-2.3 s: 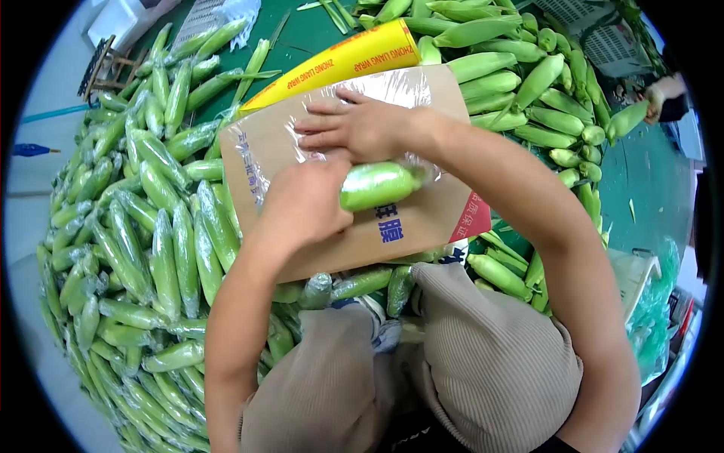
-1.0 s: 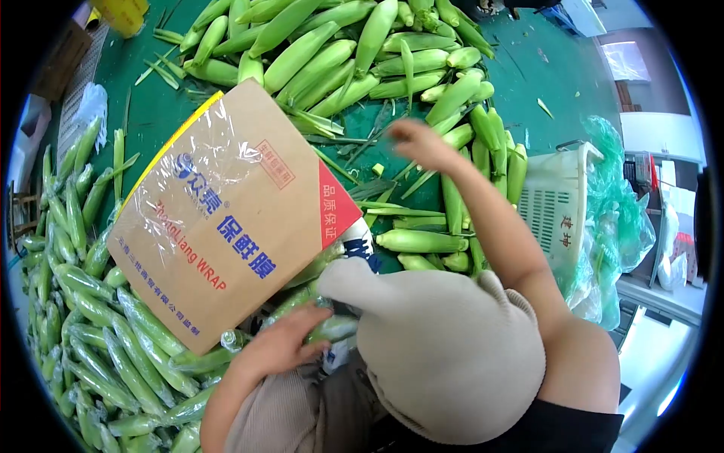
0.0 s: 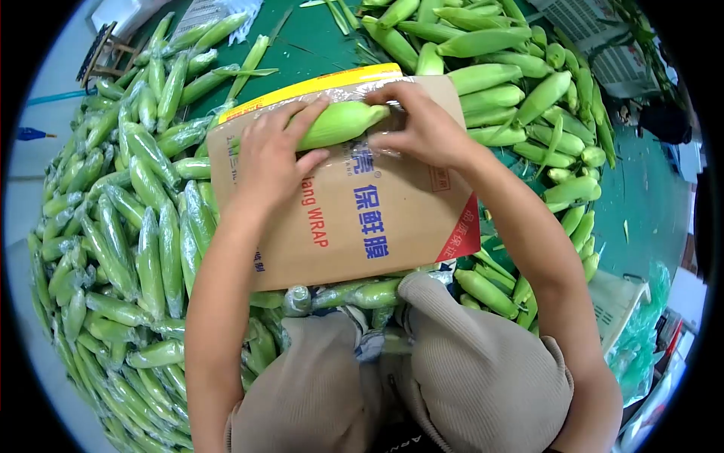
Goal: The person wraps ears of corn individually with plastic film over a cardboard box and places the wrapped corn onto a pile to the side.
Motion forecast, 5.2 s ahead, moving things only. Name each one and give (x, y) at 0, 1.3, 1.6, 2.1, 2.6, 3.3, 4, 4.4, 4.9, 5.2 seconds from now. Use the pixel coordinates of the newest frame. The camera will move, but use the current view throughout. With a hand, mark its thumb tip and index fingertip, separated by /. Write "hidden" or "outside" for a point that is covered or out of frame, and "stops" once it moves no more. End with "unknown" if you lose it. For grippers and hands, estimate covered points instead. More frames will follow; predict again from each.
ear of corn in green husk: (334, 125) (338, 216) (292, 132) (358, 176) (378, 308) (316, 308) (246, 298) hidden hidden hidden
ear of corn in green husk: hidden hidden hidden hidden hidden hidden hidden (551, 235) (332, 131) (356, 134)
left hand: (316, 150)/(314, 94) (314, 230)/(314, 203) (259, 91)/(238, 63) (334, 200)/(339, 166) (362, 339)/(377, 295) (263, 328)/(262, 286) (242, 288)/(223, 264) (312, 235)/(307, 195) (291, 202)/(253, 162) (321, 163)/(328, 118)
right hand: (375, 147)/(376, 95) (368, 241)/(342, 185) (337, 160)/(323, 104) (317, 129)/(295, 111) (403, 340)/(376, 286) (361, 335)/(331, 298) (547, 183)/(551, 185) (537, 243)/(564, 234) (323, 161)/(291, 119) (445, 176)/(432, 147)

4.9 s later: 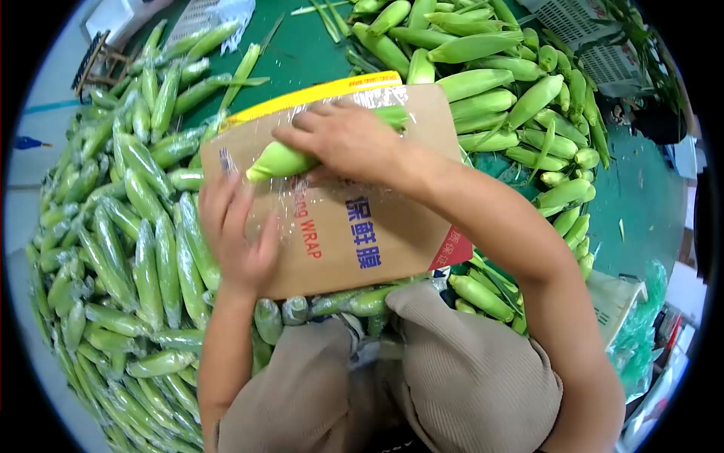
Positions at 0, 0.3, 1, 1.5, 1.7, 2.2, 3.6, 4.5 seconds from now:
ear of corn in green husk: (322, 144) (345, 145) (307, 151) (331, 181) (333, 162) (327, 185) (363, 317) (218, 328)
left hand: (283, 216)/(245, 179) (313, 175)/(318, 131) (284, 219)/(260, 177) (264, 244)/(255, 226) (245, 224)/(241, 214) (312, 155)/(304, 120) (329, 355)/(352, 306) (191, 294)/(185, 283)
right hand: (315, 174)/(281, 133) (436, 186)/(422, 157) (362, 169)/(348, 127) (373, 205)/(362, 169) (370, 199)/(365, 160) (331, 215)/(330, 152) (391, 344)/(364, 292) (451, 207)/(451, 189)

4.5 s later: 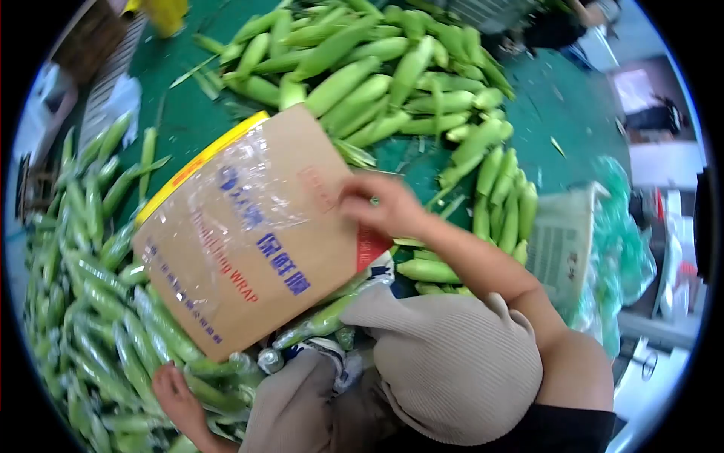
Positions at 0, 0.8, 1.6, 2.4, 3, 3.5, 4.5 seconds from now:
ear of corn in green husk: hidden (446, 90) (224, 212) (237, 261) (176, 203) (256, 252) (301, 355)
left hand: (175, 372)/(167, 364) (229, 297)/(207, 277) (213, 246)/(196, 204) (192, 308)/(183, 299) (196, 239)/(181, 201) (248, 301)/(239, 258) (321, 380)/(315, 347)
right hand: (346, 208)/(342, 192) (433, 147)/(439, 127) (314, 205)/(300, 196) (277, 268)/(251, 238) (213, 221)/(198, 178) (222, 233)/(193, 206) (330, 360)/(289, 351)

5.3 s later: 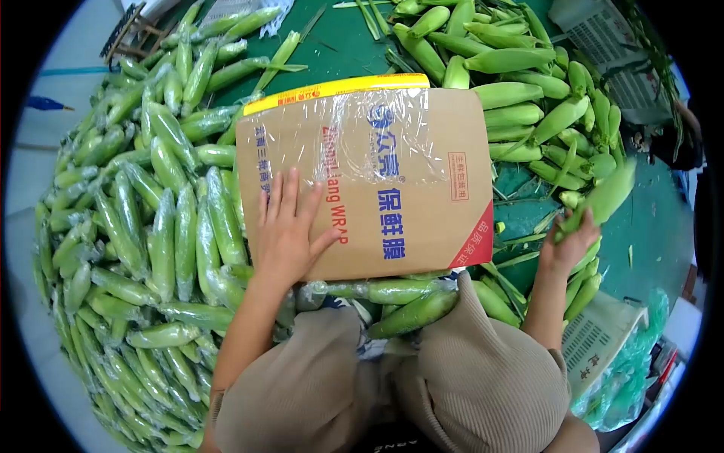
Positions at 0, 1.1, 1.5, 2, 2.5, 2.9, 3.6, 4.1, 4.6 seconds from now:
ear of corn in green husk: (600, 200) (357, 146) (324, 132) (346, 184) (331, 147) (400, 238) (313, 276) (344, 303) (333, 318)
left hand: (333, 236)/(317, 188) (338, 172)/(341, 125) (291, 190)/(280, 177) (336, 197)/(316, 169) (335, 170)/(356, 127) (369, 263)/(375, 233) (264, 280)/(250, 224) (335, 289)/(331, 282) (346, 247)/(348, 235)
right hand: (582, 212)/(584, 205) (426, 164)/(425, 139) (371, 162)/(379, 120) (380, 194)/(380, 139) (367, 176)/(372, 138) (356, 188)/(330, 149) (375, 320)/(360, 269) (515, 307)/(526, 288) (531, 299)/(554, 271)

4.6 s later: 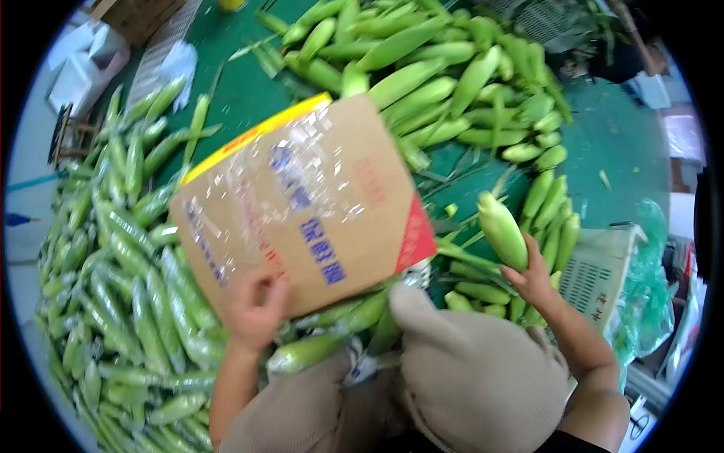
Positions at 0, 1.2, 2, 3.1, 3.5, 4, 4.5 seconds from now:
ear of corn in green husk: (503, 232) (244, 213) (237, 210) (364, 362) (285, 381) (221, 398) hidden
left hand: (282, 287)/(279, 276) (239, 244)/(187, 208) (212, 175)/(181, 158) (327, 395)/(349, 354) (263, 401)/(241, 372) (192, 387)/(163, 383) (263, 274)/(251, 253)
right hand: (502, 270)/(517, 233) (288, 216)/(274, 179) (264, 218)/(238, 159) (279, 250)/(248, 229) (345, 387)/(307, 355) (444, 197)/(446, 175) (541, 191)/(532, 192)

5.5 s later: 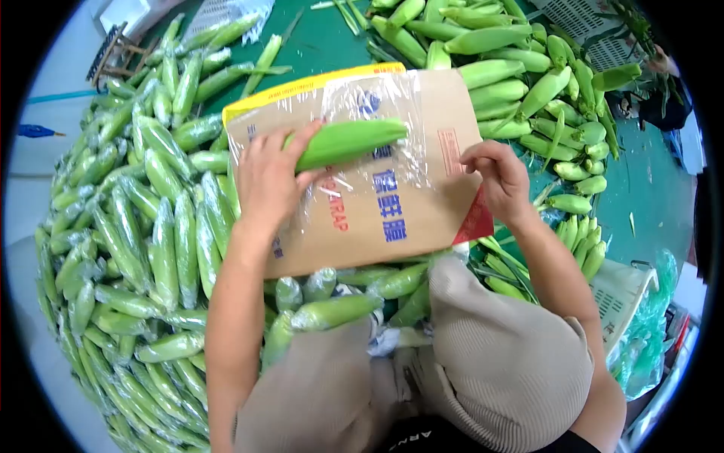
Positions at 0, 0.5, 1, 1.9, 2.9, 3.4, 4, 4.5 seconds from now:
ear of corn in green husk: (343, 142) (345, 152) (329, 132) (337, 153) (323, 297) (280, 334) stops
ear of corn in green husk: (568, 204) (568, 204) (568, 204) (568, 204) (568, 204) (568, 204) (584, 171) (360, 151)
left hand: (314, 169)/(313, 125) (321, 183)/(322, 132) (276, 204)/(268, 192) (328, 166)/(337, 122) (278, 309)/(251, 255) (170, 300)/(163, 293) (319, 190)/(309, 148) (327, 184)/(328, 127)
right hand: (449, 180)/(446, 164) (421, 159)/(414, 146) (379, 165)/(380, 120) (347, 151)/(366, 137) (386, 318)/(375, 295) (551, 164)/(559, 156) (577, 176)/(592, 159) (433, 174)/(418, 149)

